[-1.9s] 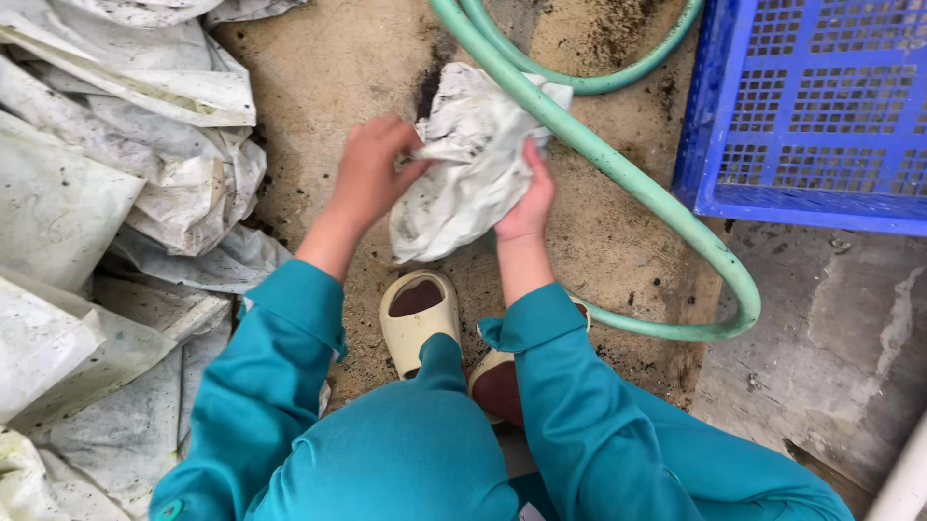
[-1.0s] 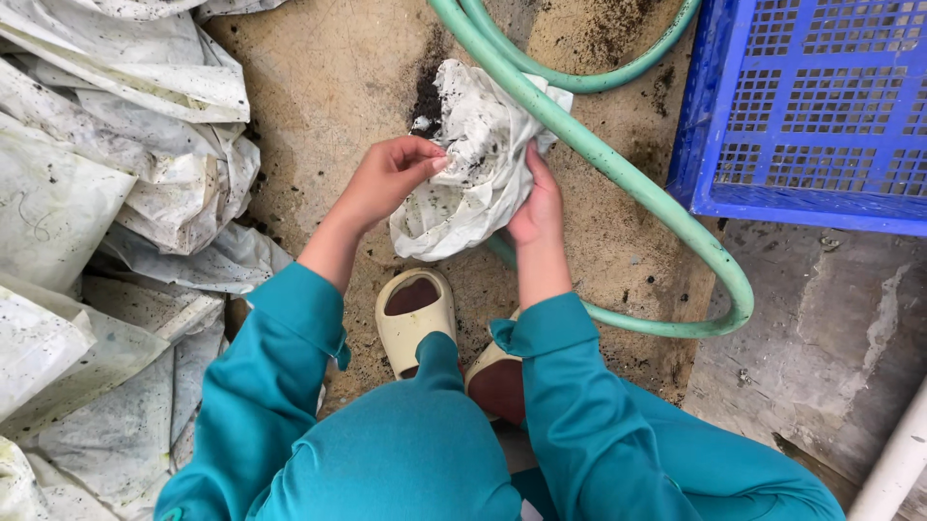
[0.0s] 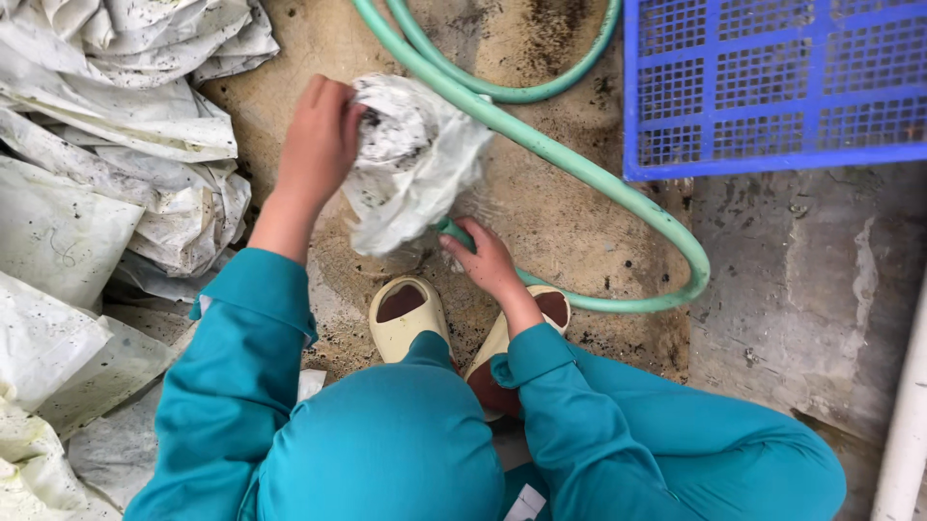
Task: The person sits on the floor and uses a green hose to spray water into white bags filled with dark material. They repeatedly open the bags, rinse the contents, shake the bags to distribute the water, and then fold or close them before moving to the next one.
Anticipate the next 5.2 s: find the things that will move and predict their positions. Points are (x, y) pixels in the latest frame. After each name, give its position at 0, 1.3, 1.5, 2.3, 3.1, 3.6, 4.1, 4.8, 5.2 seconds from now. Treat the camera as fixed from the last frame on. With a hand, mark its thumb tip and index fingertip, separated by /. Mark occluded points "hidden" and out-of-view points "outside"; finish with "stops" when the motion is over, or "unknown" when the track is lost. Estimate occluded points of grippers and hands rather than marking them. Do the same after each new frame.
dirty white bag: (411, 159) (366, 120) (408, 131) (431, 162) (426, 157) (427, 165) (413, 140) (399, 148) (391, 152)
green hose: (582, 165) (588, 172) (593, 176) (600, 185) (596, 185) (600, 189) (605, 186) stops
left hand: (362, 106)/(353, 107) (393, 160)/(371, 156) (419, 146)/(411, 155) (412, 173)/(412, 176) (437, 193)/(417, 185) (403, 179)/(402, 177) (389, 129)/(371, 110) (399, 189)/(375, 202) (383, 193)/(363, 198)
right hand: (443, 238)/(447, 234) (438, 230)/(448, 226) (440, 230)/(448, 227) (458, 199)/(478, 199) (483, 194)/(482, 195) (479, 201)/(478, 204) (455, 228)/(463, 207) (453, 204)/(456, 223) (423, 198)/(450, 175)

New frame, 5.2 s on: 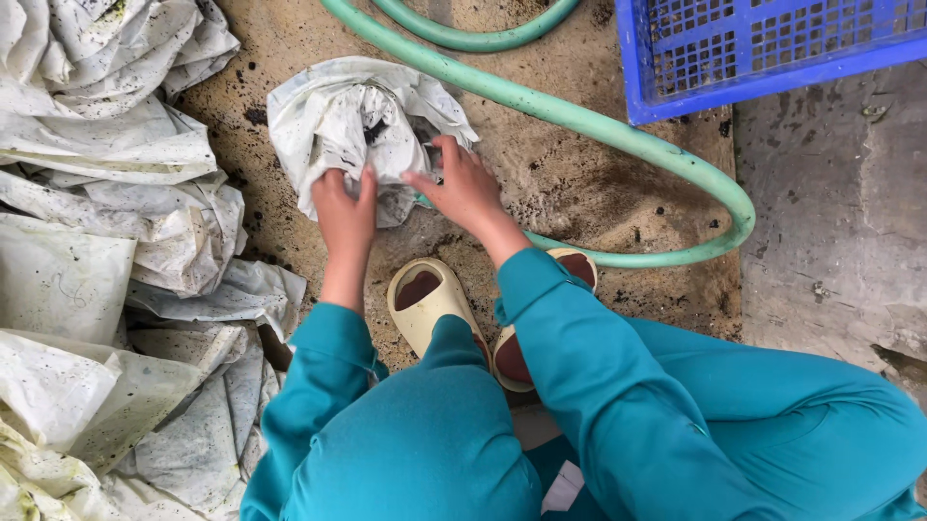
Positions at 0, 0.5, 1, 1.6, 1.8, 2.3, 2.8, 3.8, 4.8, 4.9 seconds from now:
dirty white bag: (368, 130) (367, 124) (366, 125) (362, 135) (377, 128) (369, 131) (364, 119) (373, 134) (388, 145) (388, 144)
left hand: (370, 176)/(351, 185) (380, 166)/(356, 171) (384, 174)/(361, 164) (360, 166)/(350, 201) (402, 148)/(344, 114) (353, 140)/(367, 144) (364, 148)/(374, 105) (381, 174)/(377, 131) (368, 157)/(360, 102) (367, 146)/(351, 90)
right hand: (408, 176)/(436, 145) (425, 202)/(416, 173) (424, 200)/(411, 173) (414, 150)/(422, 155) (413, 149)/(425, 161) (434, 138)/(441, 147) (412, 145)/(397, 132) (438, 201)/(433, 167) (443, 211)/(448, 185) (441, 212)/(443, 187)

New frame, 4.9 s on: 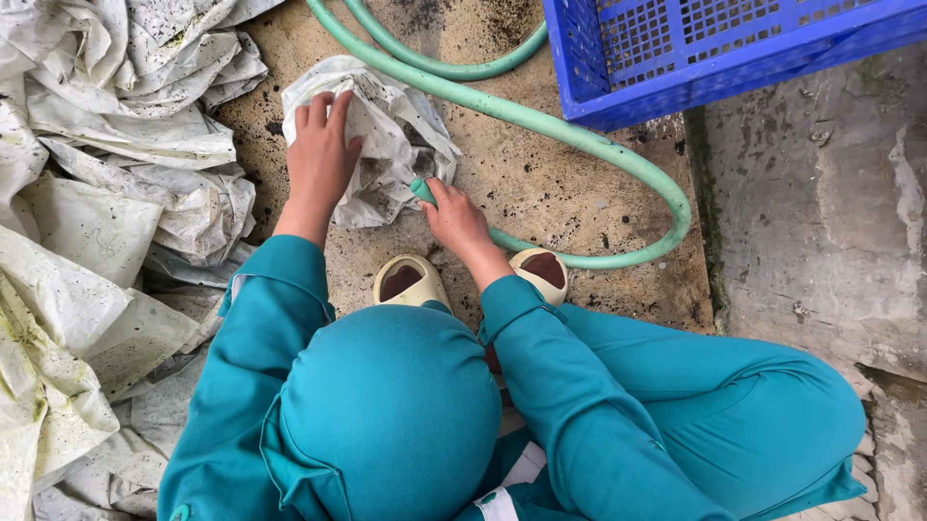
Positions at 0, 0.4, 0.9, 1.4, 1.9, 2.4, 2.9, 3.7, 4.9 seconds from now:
dirty white bag: (377, 139) (359, 134) (357, 139) (359, 145) (363, 139) (367, 150) (370, 150) (331, 125) (312, 91)
green hose: (556, 130) (561, 131) (565, 131) (553, 125) (541, 106) (541, 105) (536, 99) (498, 86) (283, 67)
left hand: (360, 141)/(347, 93) (328, 128)/(303, 95) (343, 144)/(316, 112) (372, 182)/(376, 172) (377, 173)/(370, 157) (289, 136)/(287, 139) (308, 142)/(302, 153) (229, 65)/(223, 108) (249, 111)/(266, 111)
right hand: (423, 205)/(427, 185) (418, 211)/(420, 192) (416, 218)/(416, 196) (412, 211)/(421, 195) (396, 201)/(412, 191) (407, 190)/(415, 176) (413, 185)/(426, 175) (420, 165)/(408, 160) (366, 117)/(367, 103)

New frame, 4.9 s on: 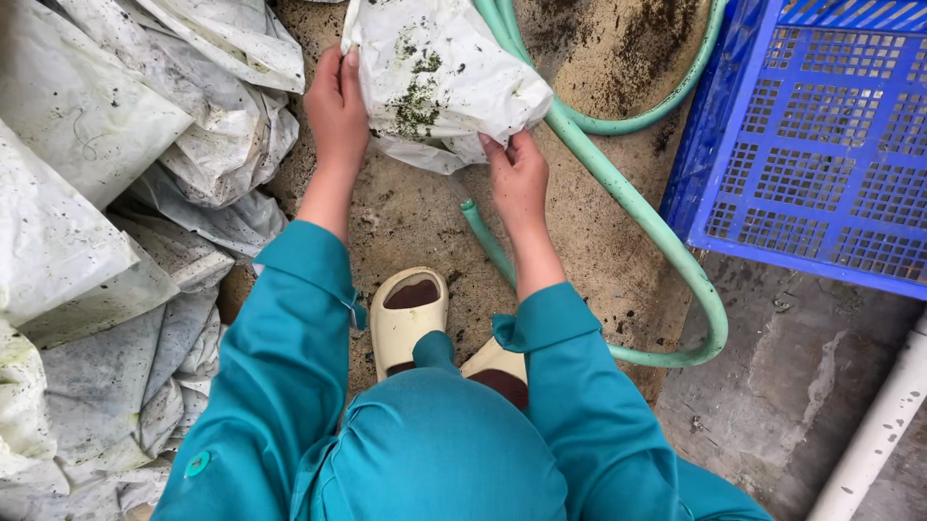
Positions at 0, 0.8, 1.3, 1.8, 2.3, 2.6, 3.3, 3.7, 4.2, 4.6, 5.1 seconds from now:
dirty white bag: (437, 75) (419, 48) (455, 43) (507, 58) (518, 47) (535, 57) (591, 67) (594, 64) (648, 48) (631, 36) (606, 19)
left hand: (352, 57)/(364, 62) (320, 43)/(341, 30) unknown
right hand: (484, 137)/(489, 119) (440, 128)/(477, 73) (550, 84)/(540, 76) (636, 44)/(644, 64) (682, 7)/(701, 71) (724, 47)/(734, 76) (780, 23)/(779, 22) (844, 34)/(841, 56) outside/(904, 8) unknown

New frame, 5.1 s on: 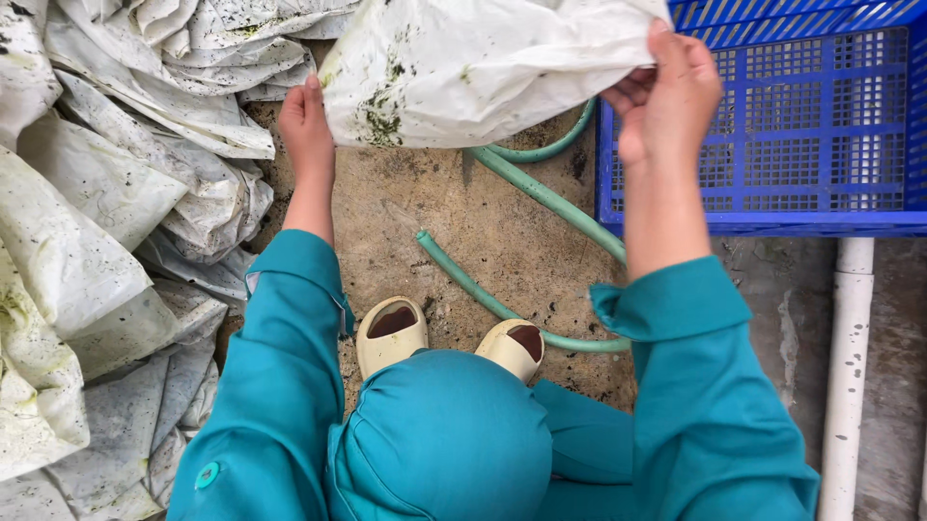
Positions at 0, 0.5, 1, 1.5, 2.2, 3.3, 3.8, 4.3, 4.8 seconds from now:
dirty white bag: (478, 65) (293, 105) (338, 145) (390, 170) (414, 175) stops
left hand: (314, 78)/(320, 108) (295, 174)/(305, 162) (339, 210)/(350, 204) (402, 235)/(382, 203) (439, 271)/(439, 234) (449, 240)/(433, 243) (464, 259)/(458, 257) (481, 264)/(471, 264) (468, 259)/(466, 244)
right hand: (657, 27)/(660, 44) (367, 246)/(347, 220) (430, 269)/(440, 262) (429, 257)/(432, 246) (413, 225)/(418, 250) (457, 202)/(450, 202) (433, 193)/(435, 192) (418, 193)/(416, 191) (419, 171)/(406, 171)

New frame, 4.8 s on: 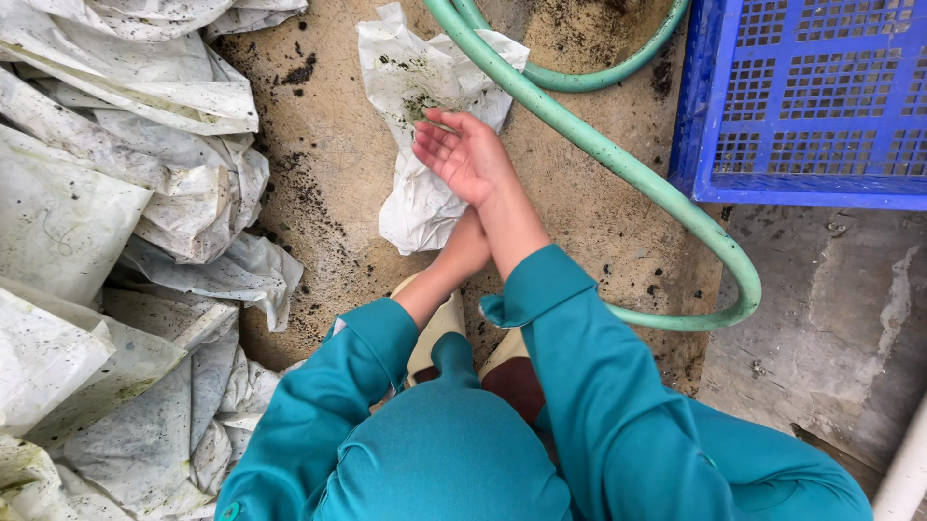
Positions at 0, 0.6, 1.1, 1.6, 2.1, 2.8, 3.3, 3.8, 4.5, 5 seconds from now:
dirty white bag: (432, 123) (431, 111) (427, 106) (408, 91) (392, 120) (405, 128) (420, 122) (457, 110) (381, 89) outside
green hose: (630, 171) (632, 169) (636, 176) (647, 183) (660, 190) (638, 179) (638, 179) (638, 174) (627, 164) (565, 113)
left hand: (508, 223)/(506, 201) (454, 226)/(453, 191) (444, 206)/(435, 171) (375, 148)/(380, 136) (273, 154)/(243, 110) (397, 184)/(369, 146) (368, 183)/(303, 138) (447, 199)/(463, 191) (309, 45)/outside outside
right hand: (444, 116)/(427, 115) (466, 225)/(468, 191) (464, 229)/(472, 210) (469, 218)/(483, 203) (480, 222)/(495, 207) (547, 167)/(540, 164) (513, 211)/(516, 199) (477, 245)/(486, 223) (481, 229)/(489, 205) (476, 232)/(485, 210)

